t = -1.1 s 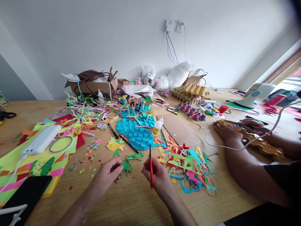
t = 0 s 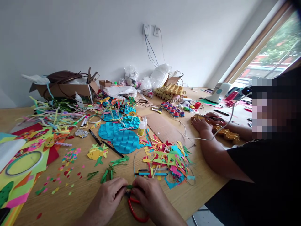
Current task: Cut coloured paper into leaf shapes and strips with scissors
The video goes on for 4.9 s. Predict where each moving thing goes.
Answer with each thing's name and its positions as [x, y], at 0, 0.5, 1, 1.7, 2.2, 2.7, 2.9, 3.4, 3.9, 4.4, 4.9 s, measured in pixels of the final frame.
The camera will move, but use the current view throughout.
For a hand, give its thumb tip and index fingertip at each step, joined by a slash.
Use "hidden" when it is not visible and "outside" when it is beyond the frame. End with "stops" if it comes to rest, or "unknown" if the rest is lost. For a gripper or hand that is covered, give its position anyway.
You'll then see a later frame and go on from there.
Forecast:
small green paper piece: [129, 187] [153, 157] hidden hidden hidden hidden hidden hidden hidden hidden hidden
small red paper piece: hidden hidden hidden hidden hidden hidden hidden hidden hidden [162, 151] [151, 159]
left hand: [124, 187]/[129, 193] [105, 180]/[108, 181] [102, 179]/[104, 179] [101, 177]/[102, 176] [100, 178]/[101, 176] [102, 179]/[103, 176] [102, 180]/[102, 177] [102, 179]/[102, 177] [103, 179]/[103, 177] [114, 178]/[115, 178] [152, 161]/[152, 163]
right hand: [135, 189]/[131, 191] [156, 157]/[153, 159] [169, 155]/[167, 153] [171, 150]/[170, 153] [168, 158]/[164, 155] [155, 161]/[155, 160] [157, 158]/[155, 157] [160, 155]/[158, 152] [169, 148]/[168, 147] [166, 155]/[166, 151] [156, 163]/[155, 160]

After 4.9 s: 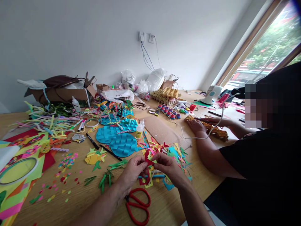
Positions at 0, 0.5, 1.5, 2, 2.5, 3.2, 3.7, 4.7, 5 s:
red-handled scissors: [135, 203] [135, 203] [135, 203] [132, 205] [144, 181] [126, 175] [128, 166] [128, 179] [119, 195]
small red paper piece: [149, 161] [137, 162] [120, 168] [97, 158] [102, 167] [108, 172] [108, 173] [103, 171] [98, 165]
left hand: [150, 163]/[150, 165] [136, 166]/[137, 169] [121, 168]/[119, 174] [98, 162]/[97, 166] [104, 168]/[103, 171] [110, 173]/[110, 174] [112, 176]/[112, 180] [106, 174]/[107, 177] [101, 168]/[101, 173]
right hand: [154, 165]/[153, 162] [155, 156]/[153, 153] [134, 175]/[130, 179] [136, 202]/[134, 201] [134, 187]/[134, 182] [114, 179]/[120, 172] [115, 170]/[121, 164] [120, 175]/[121, 178] [114, 189]/[120, 199]

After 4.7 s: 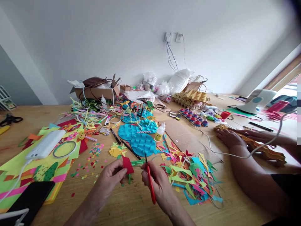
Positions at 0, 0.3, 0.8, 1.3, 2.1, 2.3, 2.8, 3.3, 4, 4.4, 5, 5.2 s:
red-handled scissors: [150, 179] [140, 192] [139, 191] [139, 190] [138, 189] [138, 190] [139, 189] [138, 189] [138, 190] [137, 191] [141, 177] [137, 189]
small red paper piece: [127, 165] [124, 159] [126, 161] [126, 161] [126, 162] [127, 164] [128, 166] [128, 167] [129, 173] [126, 174] [128, 173] [121, 167]
left hand: [130, 169]/[131, 172] [126, 162]/[126, 166] [128, 164]/[131, 163] [129, 164]/[130, 166] [129, 165]/[129, 166] [130, 166]/[132, 167] [131, 168]/[134, 169] [130, 165]/[131, 169] [132, 171]/[131, 178] [129, 172]/[127, 179] [132, 178]/[130, 182] [125, 169]/[124, 175]
right hand: [142, 173]/[143, 176] [136, 185]/[140, 196] [134, 184]/[138, 195] [133, 183]/[137, 195] [133, 182]/[137, 196] [133, 182]/[137, 196] [132, 180]/[138, 195] [132, 181]/[137, 196] [132, 180]/[128, 197] [131, 183]/[129, 198] [130, 181]/[135, 179] [131, 186]/[134, 192]

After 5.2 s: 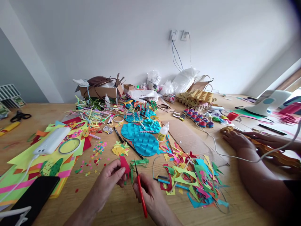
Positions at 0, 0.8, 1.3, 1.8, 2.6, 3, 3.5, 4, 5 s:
red-handled scissors: [140, 189] [138, 193] [138, 193] [138, 192] [138, 192] [138, 191] [137, 192] [137, 191] [137, 198]
small red paper piece: [125, 166] [126, 163] [127, 164] [128, 166] [129, 169] [130, 172] [129, 175] [127, 175] [123, 165]
left hand: [128, 168]/[127, 174] [130, 166]/[131, 169] [130, 166]/[130, 170] [132, 169]/[133, 172] [131, 168]/[133, 172] [132, 170]/[136, 176] [133, 174]/[132, 182] [131, 173]/[130, 181] [125, 167]/[125, 172]
right hand: [134, 185]/[136, 192] [133, 185]/[137, 199] [133, 185]/[138, 198] [133, 185]/[137, 199] [133, 183]/[137, 198] [133, 183]/[137, 197] [132, 183]/[134, 198] [132, 185]/[133, 199] [132, 192]/[136, 204]

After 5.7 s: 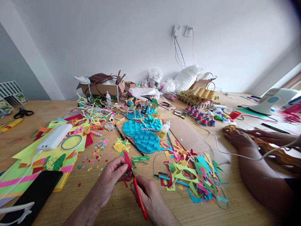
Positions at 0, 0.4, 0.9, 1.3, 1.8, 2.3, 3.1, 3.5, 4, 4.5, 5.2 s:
red-handled scissors: [137, 190] [137, 189] [138, 189] [137, 188] [137, 189] [137, 189] [137, 187] [143, 175] [140, 181] [135, 192] [135, 191]
small red paper piece: [127, 162] [128, 163] [130, 166] [129, 167] [130, 171] [131, 172] [131, 174] [130, 173] [127, 167] [126, 163] [127, 164]
left hand: [131, 164]/[132, 170] [131, 165]/[131, 170] [132, 170]/[134, 174] [131, 167]/[133, 172] [132, 168]/[134, 174] [134, 170]/[134, 177] [135, 170]/[133, 178] [135, 171]/[132, 180] [131, 169]/[128, 177] [129, 166]/[129, 172] [130, 167]/[130, 173]
right hand: [133, 182]/[136, 195] [132, 182]/[137, 196] [133, 181]/[136, 194] [132, 180]/[136, 195] [132, 181]/[136, 194] [132, 181]/[136, 195] [134, 180]/[135, 194] [132, 179]/[136, 175] [133, 179]/[134, 183] [132, 186]/[135, 197] [131, 185]/[137, 197]

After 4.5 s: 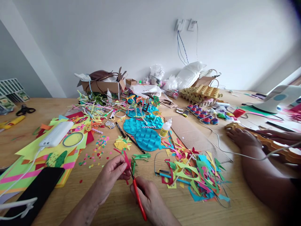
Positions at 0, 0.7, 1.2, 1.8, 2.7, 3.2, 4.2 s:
small red paper piece: [127, 161] [128, 162] [129, 163] [130, 166] [130, 171] [130, 172] [130, 176]
left hand: [130, 164]/[130, 170] [130, 164]/[131, 170] [131, 165]/[131, 172] [132, 168]/[133, 173] [134, 172]/[136, 176] [133, 173]/[135, 176] [134, 175]/[135, 179]

